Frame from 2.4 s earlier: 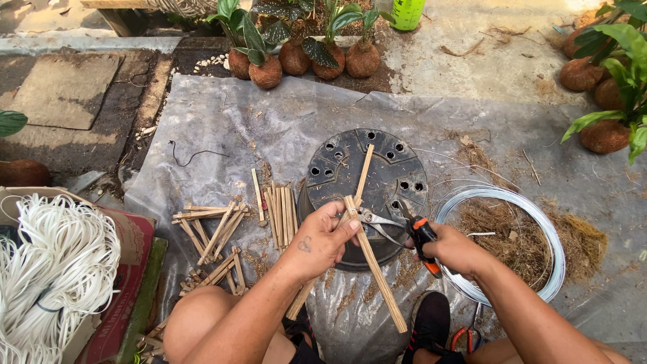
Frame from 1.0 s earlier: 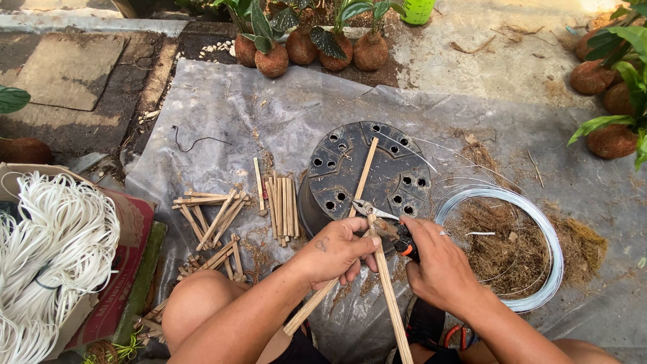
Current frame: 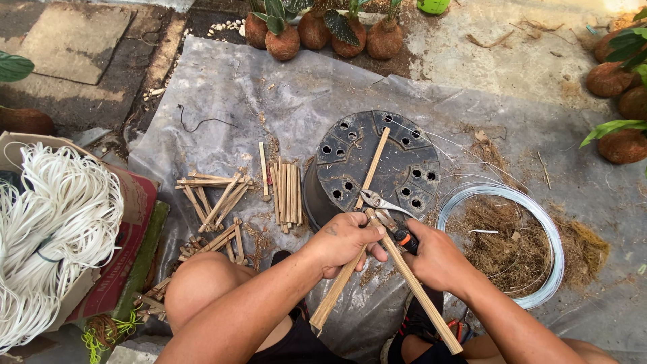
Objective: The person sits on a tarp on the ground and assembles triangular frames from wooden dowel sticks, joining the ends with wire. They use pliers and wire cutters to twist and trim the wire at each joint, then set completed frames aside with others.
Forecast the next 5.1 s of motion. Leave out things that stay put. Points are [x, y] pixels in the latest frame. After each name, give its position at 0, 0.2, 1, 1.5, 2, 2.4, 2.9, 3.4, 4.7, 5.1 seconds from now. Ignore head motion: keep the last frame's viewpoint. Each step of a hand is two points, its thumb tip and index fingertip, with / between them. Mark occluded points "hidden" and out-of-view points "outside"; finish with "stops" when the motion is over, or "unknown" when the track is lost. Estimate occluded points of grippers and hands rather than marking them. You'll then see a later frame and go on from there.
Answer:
orange and black wire cutters: [400, 234] [397, 234] [417, 238] [424, 241] [411, 243] [419, 230] [417, 232] [441, 226] [412, 233] [415, 234]
wire-joined pair of wooden sticks: [409, 278] [410, 279] [383, 274] [373, 263] [373, 265] [373, 267] [374, 272] [375, 271] [367, 273] [369, 276]
left hand: [383, 229]/[387, 233] [380, 229]/[383, 234] [380, 230]/[386, 220] [379, 230]/[388, 219] [375, 227]/[379, 224] [376, 228]/[377, 232] [376, 229]/[375, 237] [377, 229]/[379, 234] [373, 235]/[374, 238] [371, 233]/[374, 238]
right hand: [402, 256]/[406, 238] [397, 254]/[401, 241] [415, 260]/[417, 236] [423, 264]/[421, 228] [418, 264]/[419, 217] [416, 252]/[433, 206] [421, 245]/[441, 203] [429, 239]/[455, 200] [425, 258]/[430, 212] [426, 255]/[435, 210]

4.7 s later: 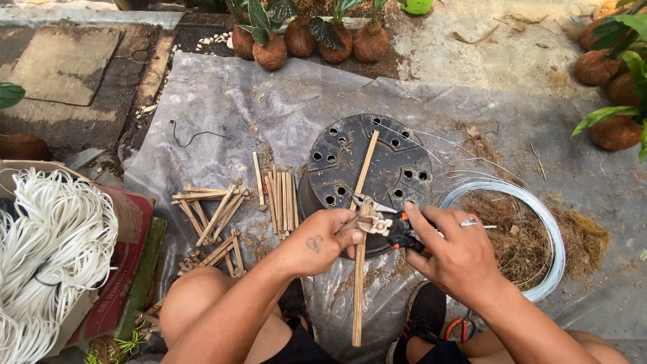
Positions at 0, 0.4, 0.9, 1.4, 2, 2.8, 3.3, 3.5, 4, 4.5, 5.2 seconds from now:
orange and black wire cutters: [400, 231] [399, 229] [422, 223] [400, 228] [400, 227] [407, 183] [429, 187] stops
wire-joined pair of wooden sticks: [360, 273] [362, 275] [361, 273] [360, 274] [363, 269] [339, 193] [337, 193] [341, 195] [361, 214] [315, 224] [289, 215]
single wooden stick: [365, 167] [365, 167] [365, 167] [365, 167] [365, 167] [365, 167] [365, 167] [365, 167] [365, 167] [365, 167] [370, 106]
left hand: [363, 234]/[366, 238] [361, 233]/[365, 238] [360, 233]/[361, 238] [358, 231]/[361, 236] [363, 228]/[362, 231] [299, 163]/[312, 167] [288, 166]/[328, 175] [292, 167]/[330, 177] [297, 170]/[297, 152] [307, 179]/[316, 174] [282, 145]/[294, 141]
right hand: [417, 254]/[417, 208] [417, 252]/[421, 206] [418, 242]/[433, 201] [410, 252]/[413, 201] [408, 246]/[407, 198] [390, 187]/[397, 170] [398, 207]/[389, 207] [402, 209]/[392, 209] [415, 203]/[408, 202] [381, 176]/[379, 165] [363, 116]/[371, 107]

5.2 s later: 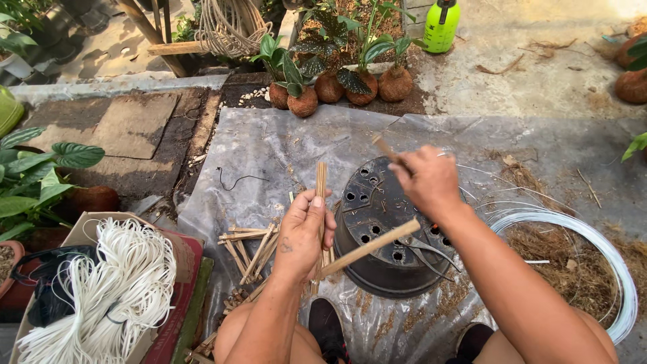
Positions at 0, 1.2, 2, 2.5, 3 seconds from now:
wire-joined pair of wooden sticks: [329, 265] [358, 318] [363, 340] [338, 303] [337, 309]
single wooden stick: [399, 162] [414, 280] [422, 336] [375, 247] [373, 254]
left hand: [320, 200]/[331, 194] [387, 233]/[383, 250] [427, 289]/[412, 298] [329, 205]/[341, 216] [325, 206]/[339, 215]
right hand: [393, 166]/[400, 157] [408, 274]/[401, 267] [435, 249]/[434, 251] [427, 282]/[406, 263] [430, 290]/[409, 272]

